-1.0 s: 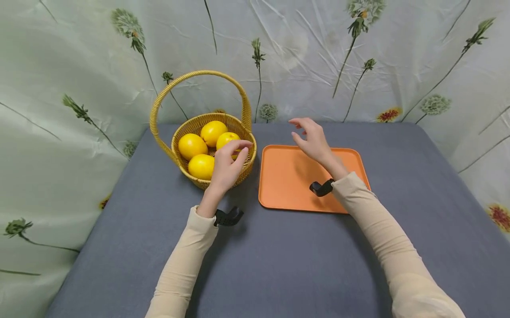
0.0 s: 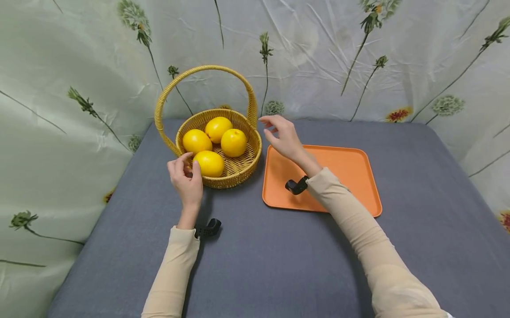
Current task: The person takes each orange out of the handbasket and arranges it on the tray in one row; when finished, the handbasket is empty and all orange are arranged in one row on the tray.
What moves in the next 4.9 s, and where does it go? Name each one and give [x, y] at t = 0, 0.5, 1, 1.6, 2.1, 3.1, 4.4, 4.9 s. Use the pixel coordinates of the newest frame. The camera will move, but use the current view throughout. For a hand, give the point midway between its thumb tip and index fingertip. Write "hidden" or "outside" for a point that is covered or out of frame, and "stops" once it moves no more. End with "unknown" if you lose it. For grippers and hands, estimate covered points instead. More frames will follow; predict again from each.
orange: [233, 142] [233, 142] [233, 142] [230, 145] [228, 147] [228, 148] [263, 144] [274, 143]
right hand: [259, 124] [239, 126] [233, 124] [225, 135] [221, 139] [218, 144] [260, 144] [269, 142]

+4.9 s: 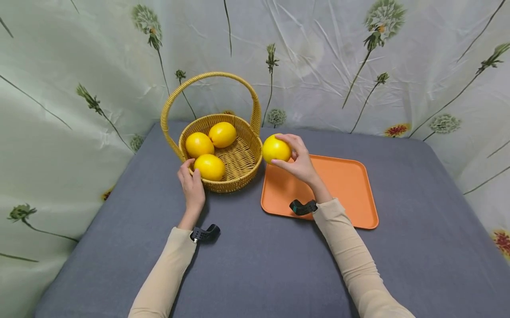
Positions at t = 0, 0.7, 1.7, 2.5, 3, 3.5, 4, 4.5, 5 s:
right hand: [272, 149] [271, 159] [272, 154] [274, 152] [277, 151] [280, 148] [281, 146] [281, 142] [267, 143]

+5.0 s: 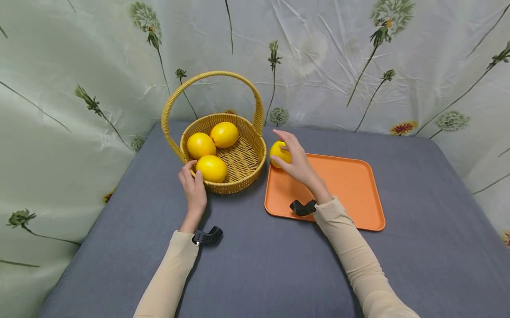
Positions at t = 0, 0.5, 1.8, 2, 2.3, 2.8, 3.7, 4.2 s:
orange: [211, 169] [211, 169] [211, 169] [211, 169] [211, 169] [211, 169] [213, 167] [217, 160]
right hand: [270, 143] [251, 146] [209, 161] [207, 163] [205, 164] [203, 169] [206, 168] [209, 163]

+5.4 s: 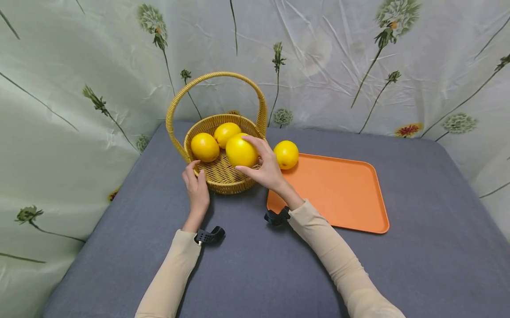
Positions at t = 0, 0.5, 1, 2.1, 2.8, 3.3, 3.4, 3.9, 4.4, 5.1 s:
orange: [241, 151] [251, 148] [266, 146] [295, 145] [312, 144] [315, 147] [315, 148] [314, 152] [313, 157] [313, 158]
right hand: [236, 152] [248, 149] [264, 147] [293, 144] [311, 141] [314, 142] [315, 143] [314, 148] stops

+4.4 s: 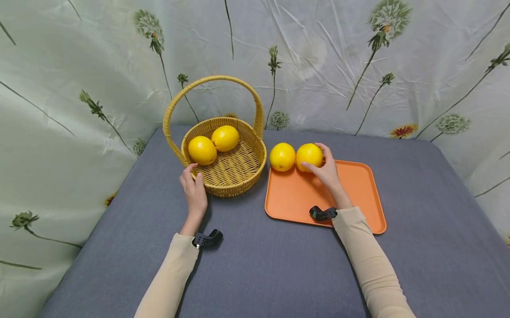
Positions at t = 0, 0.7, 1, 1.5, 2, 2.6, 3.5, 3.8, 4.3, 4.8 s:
right hand: [309, 152] [309, 153] [310, 153] [311, 152] [318, 145] [316, 135] [267, 138] [254, 138] [235, 136] [218, 133]

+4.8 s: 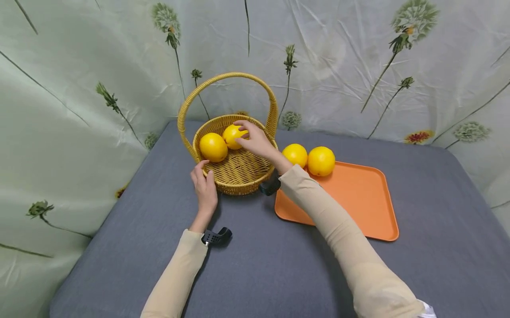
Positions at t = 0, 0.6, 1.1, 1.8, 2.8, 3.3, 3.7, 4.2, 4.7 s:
orange: [214, 148] [214, 148] [214, 148] [214, 146] [220, 147] [224, 145] [233, 144] [240, 142] [249, 144]
right hand: [232, 130] [217, 131] [211, 134] [204, 140] [209, 145] [213, 143] [222, 142] [229, 140] [240, 140]

